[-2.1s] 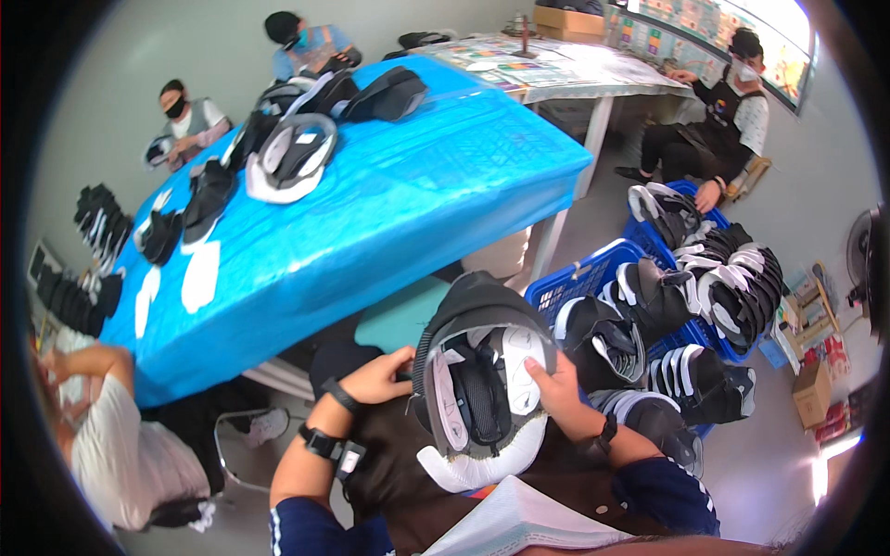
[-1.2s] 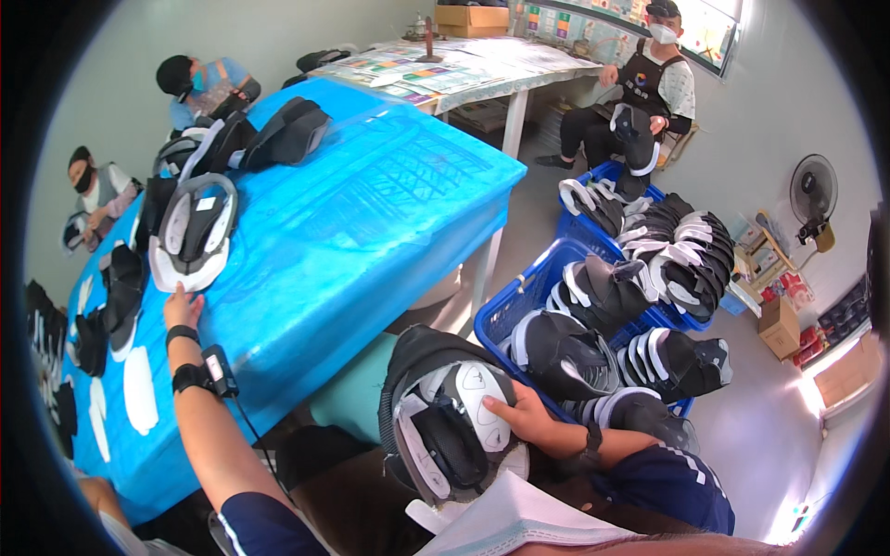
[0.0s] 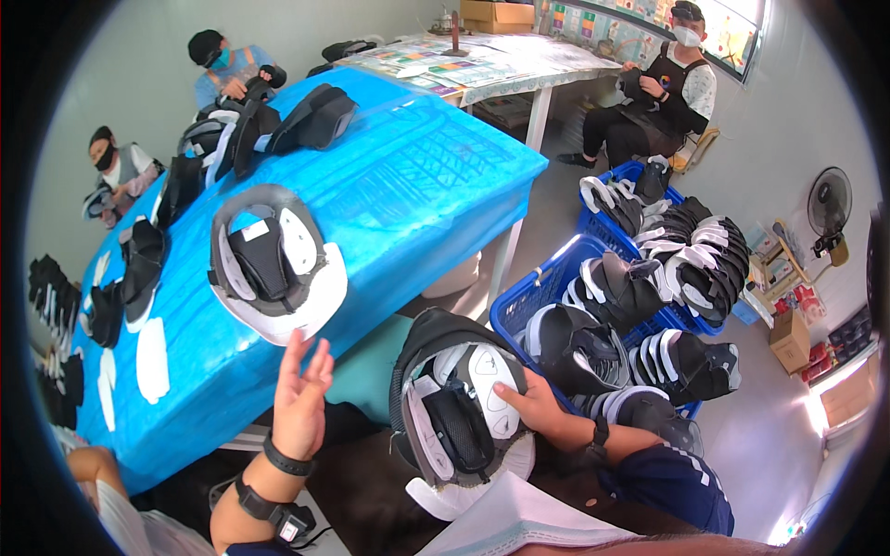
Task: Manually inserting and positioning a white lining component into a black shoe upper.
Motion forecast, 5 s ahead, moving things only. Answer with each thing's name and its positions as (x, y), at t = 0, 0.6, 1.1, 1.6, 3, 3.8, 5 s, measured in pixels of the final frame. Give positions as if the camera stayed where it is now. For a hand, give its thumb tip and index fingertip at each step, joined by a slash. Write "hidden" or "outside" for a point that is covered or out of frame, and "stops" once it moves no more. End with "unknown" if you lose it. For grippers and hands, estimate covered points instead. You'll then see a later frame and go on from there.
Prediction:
black shoe upper with white lining: (460, 410) (464, 414) (461, 415) (462, 428) (448, 525) (463, 536) (463, 536)
white lining strip: (152, 360) (152, 360) (150, 351) (147, 362) (509, 539) (494, 548) (482, 545)
left hand: (322, 377)/(309, 333) (177, 337)/(155, 330) (154, 359)/(130, 356) (149, 357)/(134, 355) (493, 550)/(497, 518) (494, 537)/(451, 528) (464, 477)/(428, 460)
right hand: (495, 384)/(492, 368) (495, 385)/(493, 371) (493, 386)/(491, 371) (490, 387)/(488, 371) (480, 462)/(460, 425) (487, 480)/(496, 453) (470, 471)/(446, 438)

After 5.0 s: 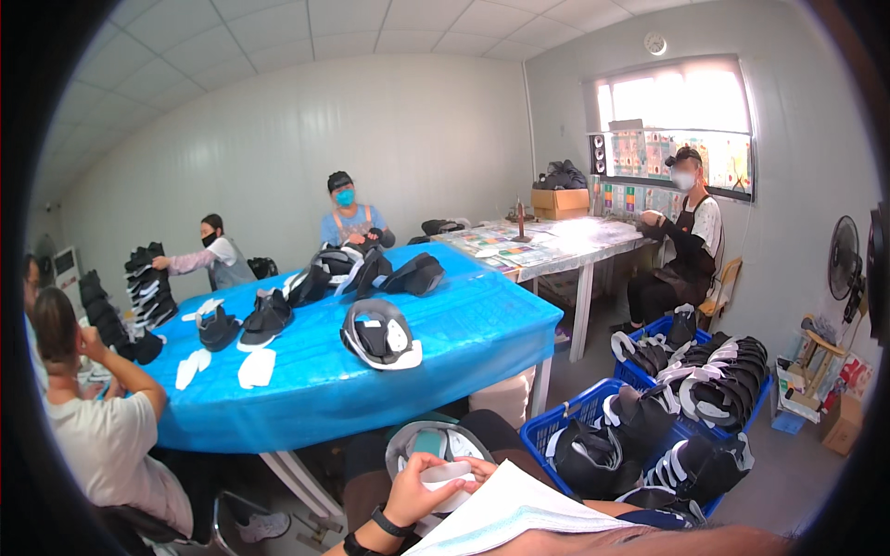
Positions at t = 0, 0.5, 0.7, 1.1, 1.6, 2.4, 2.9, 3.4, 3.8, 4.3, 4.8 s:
white lining strip: (448, 477) (455, 466) (453, 467) (460, 469) (452, 475) (448, 485) (449, 484) (448, 493) (454, 492) stops
left hand: (457, 478)/(436, 462) (448, 471)/(441, 449) (453, 473)/(445, 448) (458, 480)/(447, 450) (456, 490)/(441, 458) (458, 492)/(443, 466) (458, 492)/(445, 469) (455, 490)/(443, 477) (463, 492)/(446, 479) (465, 490)/(447, 477) (462, 497)/(445, 480)
right hand: (463, 478)/(454, 458) (472, 466)/(464, 447) (472, 468)/(468, 443) (471, 483)/(476, 440) (470, 490)/(470, 452) (470, 485)/(460, 465) (471, 487)/(462, 464) (473, 485)/(463, 475) (470, 484)/(460, 472) (478, 469)/(469, 453) (557, 314)/(624, 204)

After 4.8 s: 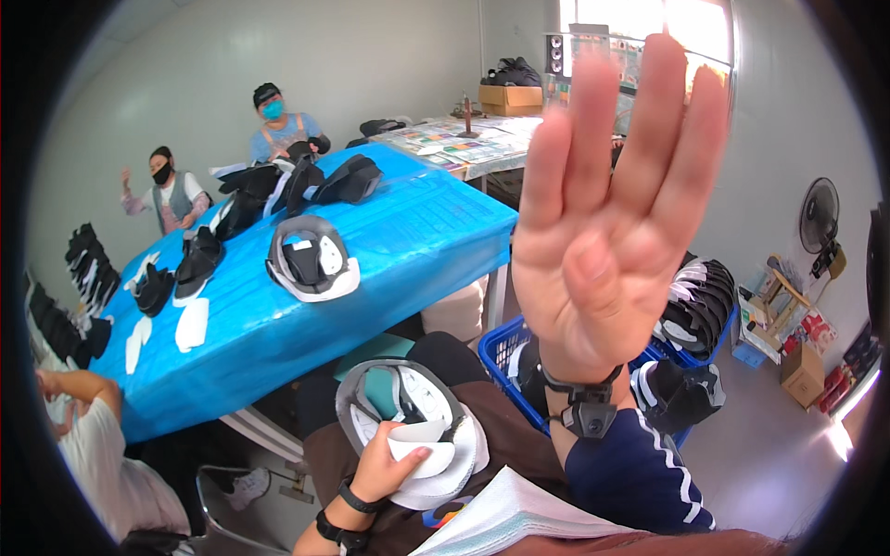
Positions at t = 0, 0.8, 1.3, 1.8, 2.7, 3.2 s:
white lining strip: (420, 448) (417, 447) (420, 445) (422, 446) (425, 447) (388, 442)
right hand: (570, 257)/(694, 76) (631, 306)/(752, 71) (685, 429)/(790, 288) (637, 343)/(748, 334) (486, 335)/(479, 338) (417, 441)/(403, 403)

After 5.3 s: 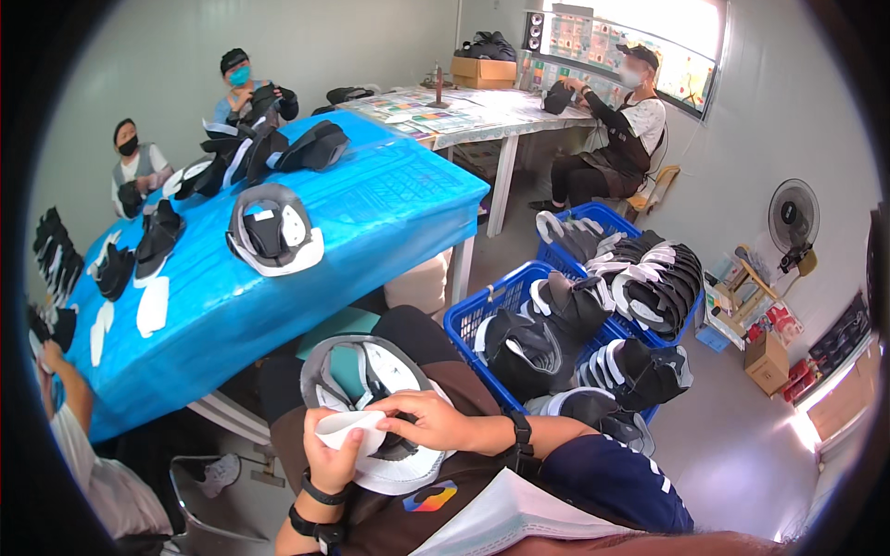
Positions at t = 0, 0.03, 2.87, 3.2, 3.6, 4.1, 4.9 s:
right hand: (382, 421)/(368, 406) (382, 422)/(368, 406) (386, 442)/(366, 390) unknown

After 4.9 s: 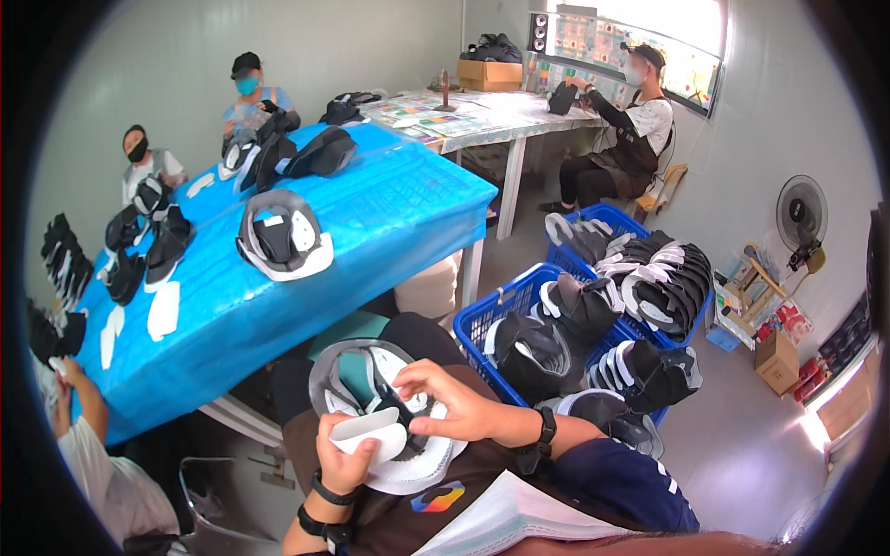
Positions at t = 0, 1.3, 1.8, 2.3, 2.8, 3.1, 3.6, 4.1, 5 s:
white lining strip: (369, 434) (373, 440) (390, 433) (421, 365) (586, 246) (511, 276) (372, 422) (381, 398) (380, 405)
left hand: (374, 438)/(351, 421) (379, 436)/(359, 427) (386, 445)/(379, 425) (332, 436)/(341, 405) (271, 517)/(247, 468) (321, 526)/(288, 470) (392, 452)/(351, 402) (352, 542)/(351, 534) (306, 465)/(288, 455)
right hand: (410, 421)/(400, 385) (399, 426)/(388, 415) (415, 411)/(407, 406) (461, 348)/(454, 339) (610, 269)/(606, 256) (542, 293)/(537, 269) (399, 444)/(386, 385) (409, 416)/(400, 362) (407, 422)/(398, 363)

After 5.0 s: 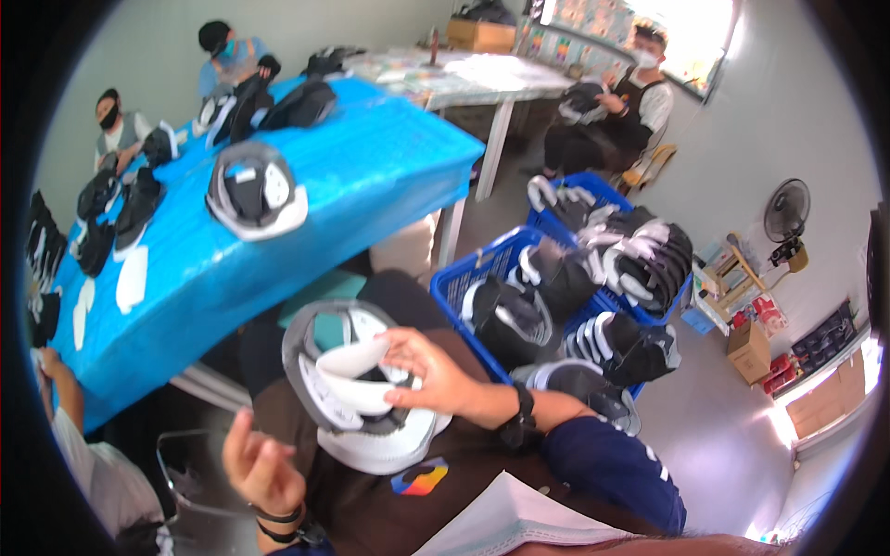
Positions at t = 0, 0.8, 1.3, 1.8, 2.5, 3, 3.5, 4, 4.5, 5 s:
black shoe upper with white lining: (362, 386) (362, 386) (374, 384) (395, 417) (399, 425) (408, 429) (396, 431) (396, 431) (400, 429) (401, 436)
white lining strip: (355, 375) (343, 378) (393, 267) (326, 340) (349, 355) (356, 370) stops
left hand: (278, 448)/(258, 442) (343, 405)/(315, 353) (320, 391)/(274, 351) (304, 400)/(305, 365) (322, 397)/(310, 397) (333, 400)/(321, 405) (325, 401)/(314, 409) stops
right hand: (384, 393)/(374, 329) (382, 400)/(373, 354) (411, 294)/(411, 308) (378, 326)/(393, 333) (389, 337)/(404, 342) (392, 373)/(413, 369) (386, 379)/(406, 376) (388, 380)/(407, 376) (396, 383)/(409, 377) (390, 378)/(407, 375)

